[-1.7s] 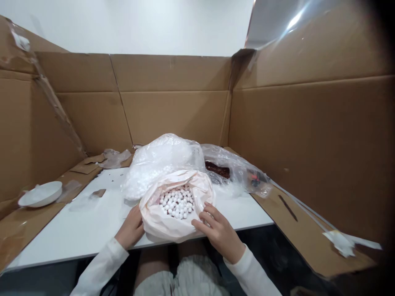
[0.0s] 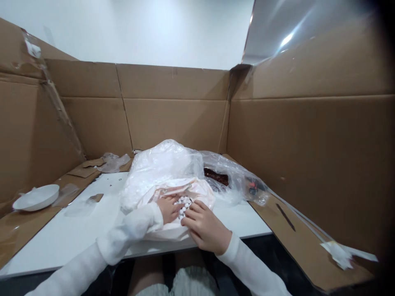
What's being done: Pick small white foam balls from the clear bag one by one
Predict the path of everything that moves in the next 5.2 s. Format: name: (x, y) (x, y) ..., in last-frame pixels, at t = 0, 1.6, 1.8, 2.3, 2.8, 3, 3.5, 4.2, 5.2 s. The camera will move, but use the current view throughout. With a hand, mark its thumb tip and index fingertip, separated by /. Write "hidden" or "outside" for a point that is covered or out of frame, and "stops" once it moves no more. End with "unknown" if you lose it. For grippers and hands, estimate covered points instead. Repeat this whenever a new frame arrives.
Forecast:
small white foam ball: hidden hidden hidden hidden (150, 178) (152, 176) (172, 156) (174, 158) (172, 154)
handful of tiny brown star-shaped caps: hidden hidden (215, 173) (213, 174) (205, 168) (198, 160) (178, 154) hidden hidden
right hand: (191, 229)/(183, 225) (218, 163)/(214, 167) (217, 165)/(214, 167) (213, 167)/(214, 169) (205, 165)/(205, 169) (196, 159)/(199, 167) (180, 153)/(179, 162) (178, 154)/(180, 165) (186, 150)/(182, 159)

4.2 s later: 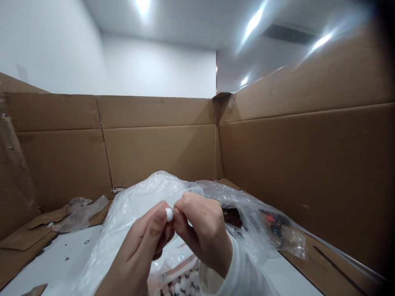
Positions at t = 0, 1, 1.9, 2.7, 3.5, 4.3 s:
small white foam ball: (169, 215) (164, 207) (145, 209) (147, 207) (156, 204) hidden
small white foam ball: hidden hidden (151, 201) (154, 198) (164, 194) (169, 198)
left hand: (167, 212)/(163, 239) (163, 202)/(160, 232) (156, 198)/(158, 199) (162, 197)/(163, 194) (171, 191)/(168, 189) (170, 191)/(169, 201)
right hand: (175, 210)/(181, 230) (190, 201)/(184, 217) (171, 193)/(172, 198) (173, 188)/(180, 202) (180, 177)/(172, 185) (178, 184)/(176, 195)

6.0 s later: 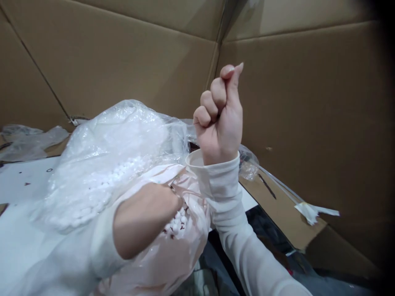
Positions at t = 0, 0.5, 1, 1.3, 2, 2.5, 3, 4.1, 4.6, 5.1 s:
small white foam ball: hidden hidden hidden hidden (73, 134) (68, 124) (81, 119) hidden hidden hidden
handful of tiny brown star-shaped caps: hidden (216, 109) (203, 110) (202, 110) hidden hidden hidden hidden (164, 131) (180, 121)
left hand: (175, 203)/(172, 213) (185, 223)/(183, 225) (188, 223)/(186, 230) (187, 214)/(185, 222) (115, 131)/(122, 141) (116, 127)/(89, 80) (137, 136)/(56, 44) unknown
right hand: (243, 58)/(216, 78) (240, 61)/(215, 102) (215, 63)/(203, 105) (225, 62)/(205, 106) (131, 112)/(137, 148) (112, 99)/(124, 135) (94, 120)/(111, 149) (95, 121)/(117, 126) (159, 117)/(168, 123) (172, 112)/(183, 104)

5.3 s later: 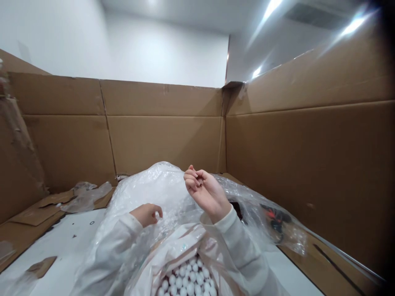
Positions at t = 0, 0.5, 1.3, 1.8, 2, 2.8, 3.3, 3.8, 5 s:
small white foam ball: hidden hidden hidden hidden hidden (143, 192) (152, 192) (154, 194) (154, 197)
handful of tiny brown star-shaped caps: (199, 182) (191, 186) (175, 197) (171, 198) (173, 198) (166, 190) hidden hidden hidden
left hand: (153, 219)/(160, 218) (154, 224)/(161, 220) (168, 195)/(172, 197) (166, 192)/(169, 193) (166, 191)/(168, 190) (158, 178)/(158, 165) (131, 175)/(153, 166) (132, 182)/(155, 170) (135, 211)/(156, 173)
right hand: (192, 173)/(198, 168) (182, 176)/(184, 167) (172, 185)/(163, 177) (168, 189)/(171, 192) (168, 188)/(172, 193) (166, 181)/(168, 195) (162, 187)/(158, 201) (162, 191)/(156, 200) (160, 191)/(155, 207)

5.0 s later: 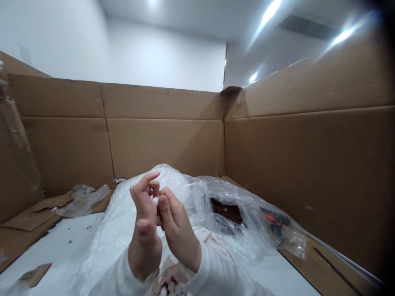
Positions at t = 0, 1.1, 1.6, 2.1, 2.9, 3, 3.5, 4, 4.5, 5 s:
small white foam ball: hidden hidden hidden hidden (164, 181) (164, 181) (168, 188) stops
handful of tiny brown star-shaped caps: hidden (183, 198) (181, 199) (183, 200) (181, 187) hidden hidden hidden hidden (179, 188)
left hand: (137, 215)/(157, 176) (143, 220)/(149, 222) unknown
right hand: (162, 194)/(155, 210) (181, 177)/(181, 182) (176, 184)/(181, 189) (178, 174)/(181, 191) (186, 172)/(180, 182) (181, 174)/(178, 184) (181, 176)/(181, 188) (178, 178)/(180, 191) (176, 180)/(178, 187) (183, 176)/(183, 190)

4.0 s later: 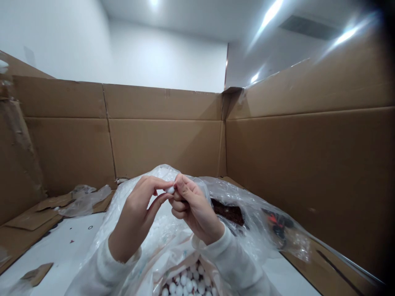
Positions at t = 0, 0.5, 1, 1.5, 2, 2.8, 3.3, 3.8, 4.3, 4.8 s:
small white foam ball: (170, 190) (171, 192) (172, 190) (185, 209) hidden hidden hidden hidden hidden hidden
small white foam ball: hidden hidden hidden hidden hidden (170, 189) (177, 192) (179, 194) (179, 194) (176, 191)
handful of tiny brown star-shaped caps: hidden hidden (181, 189) (198, 191) (200, 193) (189, 180) (183, 189) (185, 191) hidden hidden
left hand: (167, 193)/(173, 187) (167, 193)/(173, 192) (170, 196)/(173, 188) (186, 215)/(191, 211) (155, 219)/(159, 222) (170, 191)/(172, 190) (176, 195)/(175, 190) (178, 198)/(178, 196) (178, 200)/(179, 197) (176, 197)/(175, 193)
right hand: (180, 179)/(182, 192) (177, 181)/(179, 188) (185, 177)/(185, 191) (192, 183)/(198, 178) (195, 176)/(198, 175) (194, 167)/(187, 178) (187, 176)/(185, 191) (189, 177)/(189, 190) (186, 178)/(189, 190) (184, 177)/(185, 188)

